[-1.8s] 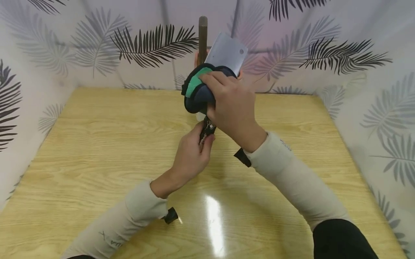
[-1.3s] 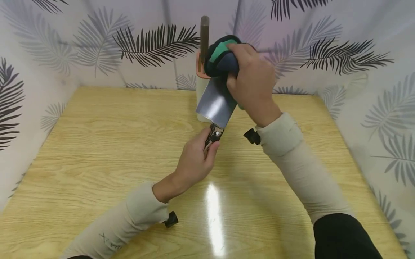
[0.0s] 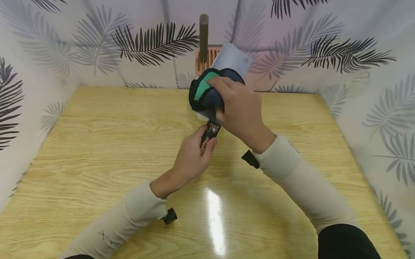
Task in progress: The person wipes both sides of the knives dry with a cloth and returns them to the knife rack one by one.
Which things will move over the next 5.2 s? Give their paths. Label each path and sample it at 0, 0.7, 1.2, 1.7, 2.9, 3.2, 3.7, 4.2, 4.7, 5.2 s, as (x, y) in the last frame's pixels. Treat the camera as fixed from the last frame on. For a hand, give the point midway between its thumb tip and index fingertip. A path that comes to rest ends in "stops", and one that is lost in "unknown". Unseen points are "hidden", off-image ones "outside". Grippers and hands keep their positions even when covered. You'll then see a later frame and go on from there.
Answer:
steel cleaver with worn black handle: (220, 92) (226, 98) (220, 88) (230, 100) (227, 91) (227, 88) (223, 82) (212, 82) (221, 87) (217, 83)
green and navy cloth: (212, 90) (241, 75) (212, 106) hidden (222, 121) (222, 120) (227, 125) (220, 158) (231, 137) (222, 148)
left hand: (216, 135) (220, 142) (216, 137) (216, 142) (220, 142) (217, 136) (220, 130) (218, 124) (221, 127) (217, 124)
right hand: (216, 94) (245, 78) (222, 104) unknown

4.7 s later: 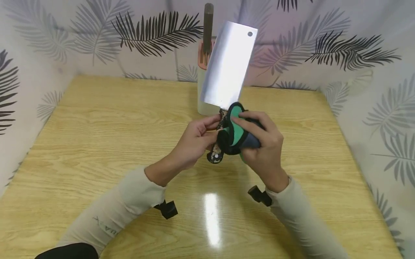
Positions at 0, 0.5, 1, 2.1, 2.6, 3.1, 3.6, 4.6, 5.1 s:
steel cleaver with worn black handle: (225, 81) (221, 77) (226, 71) (226, 83) (231, 88) (228, 87) (232, 89) (230, 72) (226, 64)
green and navy cloth: (238, 132) (228, 144) (222, 173) (275, 141) (273, 148) (279, 150) stops
left hand: (224, 122) (219, 118) (223, 120) (229, 124) (233, 128) (235, 136) (237, 135) (233, 103) (229, 84)
right hand: (233, 126) (228, 137) (219, 162) (266, 137) (261, 144) (259, 88) (243, 68) (241, 65) (240, 65)

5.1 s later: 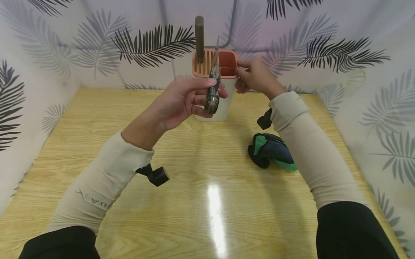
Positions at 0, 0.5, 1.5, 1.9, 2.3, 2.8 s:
steel cleaver with worn black handle: (215, 70) (216, 64) (214, 49) (208, 35) (209, 33) (213, 38)
left hand: (219, 89) (220, 82) (219, 53) (212, 19) (211, 7) (219, 1)

